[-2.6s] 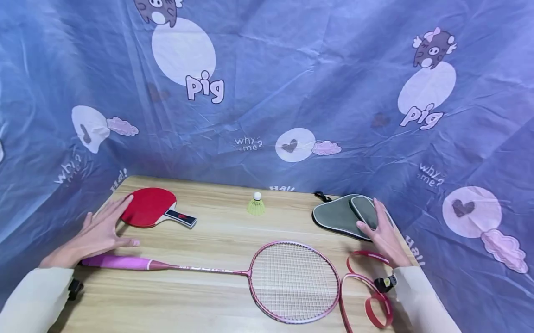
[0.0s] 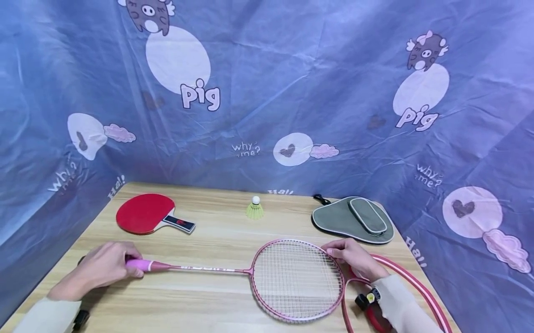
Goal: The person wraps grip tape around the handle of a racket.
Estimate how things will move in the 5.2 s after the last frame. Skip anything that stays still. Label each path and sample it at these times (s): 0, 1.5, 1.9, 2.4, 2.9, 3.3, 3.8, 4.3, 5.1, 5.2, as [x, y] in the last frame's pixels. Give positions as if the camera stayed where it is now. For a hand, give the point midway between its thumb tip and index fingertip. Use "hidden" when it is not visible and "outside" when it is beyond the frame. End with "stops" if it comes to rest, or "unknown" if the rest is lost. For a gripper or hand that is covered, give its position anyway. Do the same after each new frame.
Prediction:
pink badminton racket: [214, 270] [230, 245] [228, 235] [227, 225] [227, 200] [232, 186] [236, 143] [238, 126] [245, 127] [248, 126]
left hand: [143, 273] [163, 250] [160, 241] [159, 233] [177, 233] [195, 230] [219, 216] [239, 211] [250, 207] [251, 209]
right hand: [330, 253] [347, 216] [354, 204] [363, 185] [360, 178] [312, 192] [248, 215] [235, 237] [243, 236] [244, 236]

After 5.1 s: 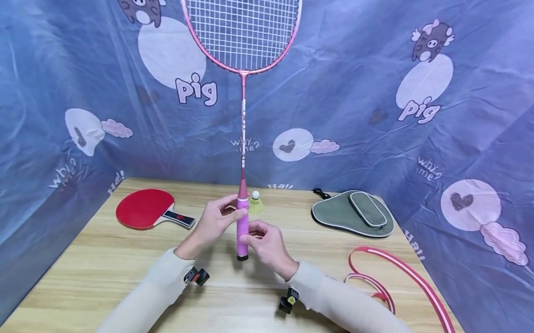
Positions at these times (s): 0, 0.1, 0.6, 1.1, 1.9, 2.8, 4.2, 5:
pink badminton racket: [244, 123] [246, 122] [250, 122] [248, 123] [248, 123] [258, 126] stops
left hand: [251, 206] [252, 208] [254, 207] [255, 207] [256, 210] stops
right hand: [244, 235] [246, 234] [248, 232] [249, 234] [249, 236] [254, 236] [309, 215] [379, 256]

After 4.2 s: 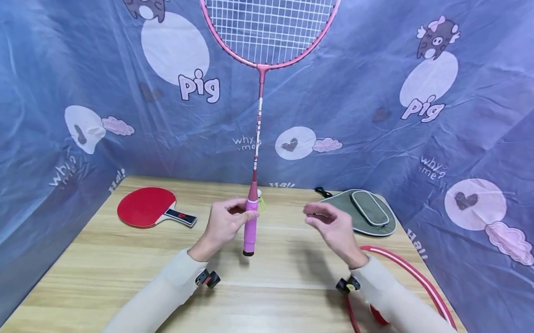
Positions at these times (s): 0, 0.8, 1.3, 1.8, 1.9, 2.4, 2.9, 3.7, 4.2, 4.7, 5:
red grip tape strip: [392, 277] [383, 286] [379, 289] [378, 290] [378, 290] [374, 291] [366, 269] [346, 293] [326, 288] [317, 284] [317, 281]
right hand: [311, 215] [382, 256] [383, 291] [383, 300] [383, 300] [375, 290] [390, 253] [365, 171] [312, 159] [280, 186] [275, 198]

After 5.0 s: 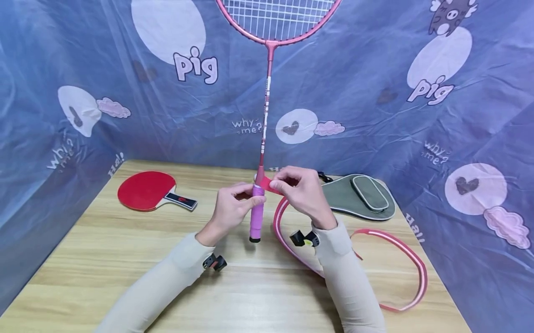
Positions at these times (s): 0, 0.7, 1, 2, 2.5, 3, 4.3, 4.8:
pink badminton racket: [266, 103] [271, 105] [272, 107] [283, 108] stops
red grip tape strip: [317, 271] [315, 271] [314, 271] [317, 276] [319, 278] [323, 279] [322, 283] [324, 286]
left hand: [268, 195] [270, 196] [273, 198] [266, 190] [267, 191] [270, 191] [277, 199] [279, 201]

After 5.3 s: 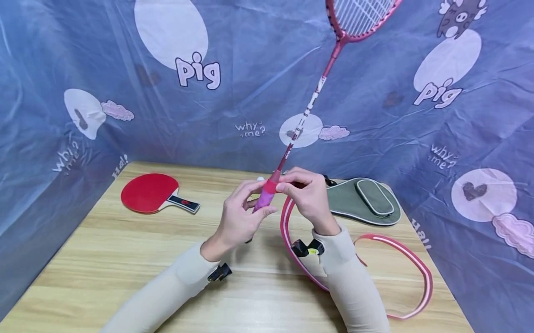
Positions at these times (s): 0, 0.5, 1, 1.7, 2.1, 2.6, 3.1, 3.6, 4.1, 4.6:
pink badminton racket: [310, 105] [294, 105] [288, 103] [311, 103] [297, 98] [289, 100] [288, 101] [302, 100] [284, 96] [282, 91]

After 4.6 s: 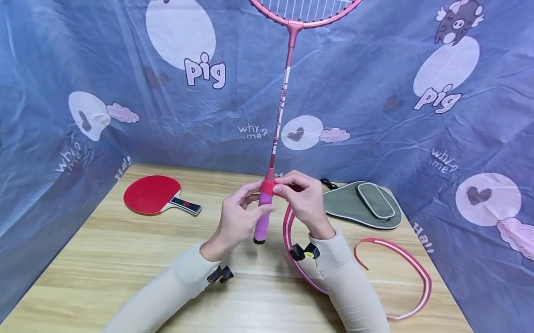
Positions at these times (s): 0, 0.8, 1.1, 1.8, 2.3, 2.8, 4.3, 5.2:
pink badminton racket: [283, 95] [271, 94] [271, 92] [271, 96] [286, 94] [269, 96] [282, 93] [285, 91]

